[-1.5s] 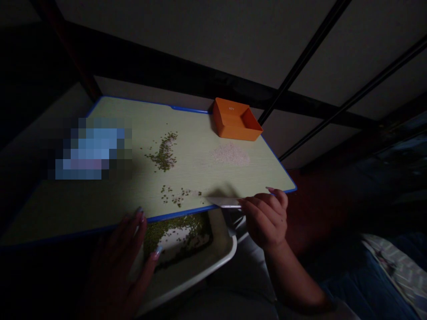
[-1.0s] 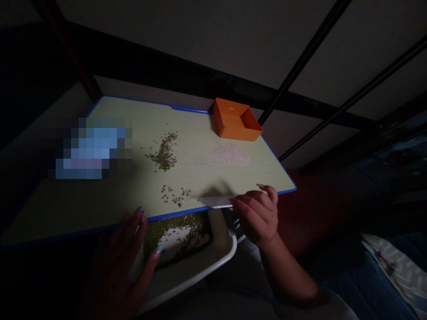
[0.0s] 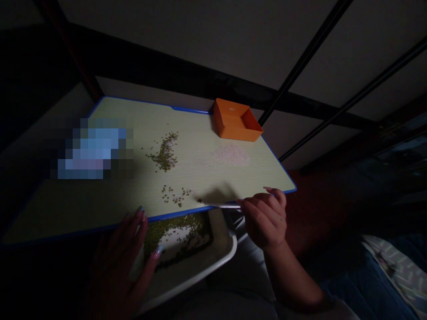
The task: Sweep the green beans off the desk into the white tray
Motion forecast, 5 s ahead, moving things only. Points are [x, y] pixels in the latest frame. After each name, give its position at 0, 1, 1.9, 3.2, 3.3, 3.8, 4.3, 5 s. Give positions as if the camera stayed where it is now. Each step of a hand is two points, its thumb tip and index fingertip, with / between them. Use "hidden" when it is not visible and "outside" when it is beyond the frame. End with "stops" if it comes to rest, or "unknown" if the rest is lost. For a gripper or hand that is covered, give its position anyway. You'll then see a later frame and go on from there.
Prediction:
white plastic scraper: [227, 205] [221, 197] [224, 207] [221, 209] [220, 207] [216, 209] [218, 208] [215, 210]
right hand: [244, 207]/[237, 207] [236, 201]/[230, 198] [243, 209]/[235, 208] [238, 209]/[231, 208] [237, 208]/[231, 208] [234, 210]/[227, 208] stops

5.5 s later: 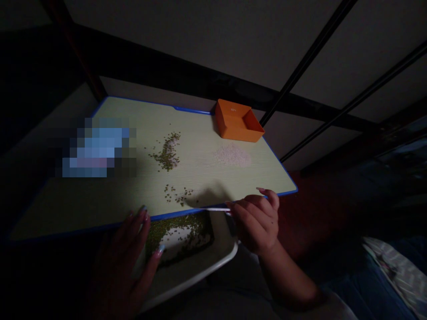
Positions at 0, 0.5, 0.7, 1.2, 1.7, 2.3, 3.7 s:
white plastic scraper: [219, 210] [220, 201] [219, 199] [215, 205] [214, 206] [208, 206] [213, 191]
right hand: [236, 212]/[227, 209] [233, 203]/[228, 202] [235, 201]/[228, 200] [232, 207]/[223, 204] [231, 208]/[221, 204] [223, 207]/[216, 205] [219, 205]/[209, 200]

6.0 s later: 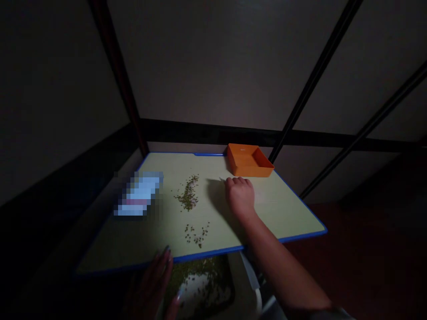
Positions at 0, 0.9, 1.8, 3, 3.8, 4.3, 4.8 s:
white plastic scraper: [225, 181] [254, 210] [193, 234] [228, 204] [238, 221] [242, 226] [250, 231]
left hand: [167, 296]/[170, 265] [177, 291]/[173, 256] [173, 298]/[167, 263] [179, 299]/[172, 259] [180, 298]/[174, 258] stops
right hand: [228, 184]/[227, 188] [272, 199]/[262, 200] [199, 211]/[200, 211] [228, 187]/[229, 191] [234, 204]/[241, 210] [236, 210]/[244, 216] [248, 212]/[253, 220]

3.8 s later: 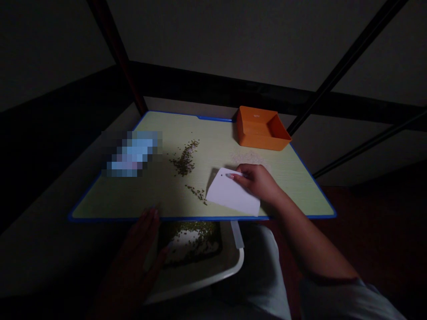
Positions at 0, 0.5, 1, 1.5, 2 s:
white plastic scraper: [232, 193] [235, 198] [242, 205] [226, 239] [222, 244]
right hand: [230, 176]/[238, 182] [231, 181]/[239, 188] [244, 186]/[249, 194] [253, 260]/[238, 258] [240, 260]/[230, 256]

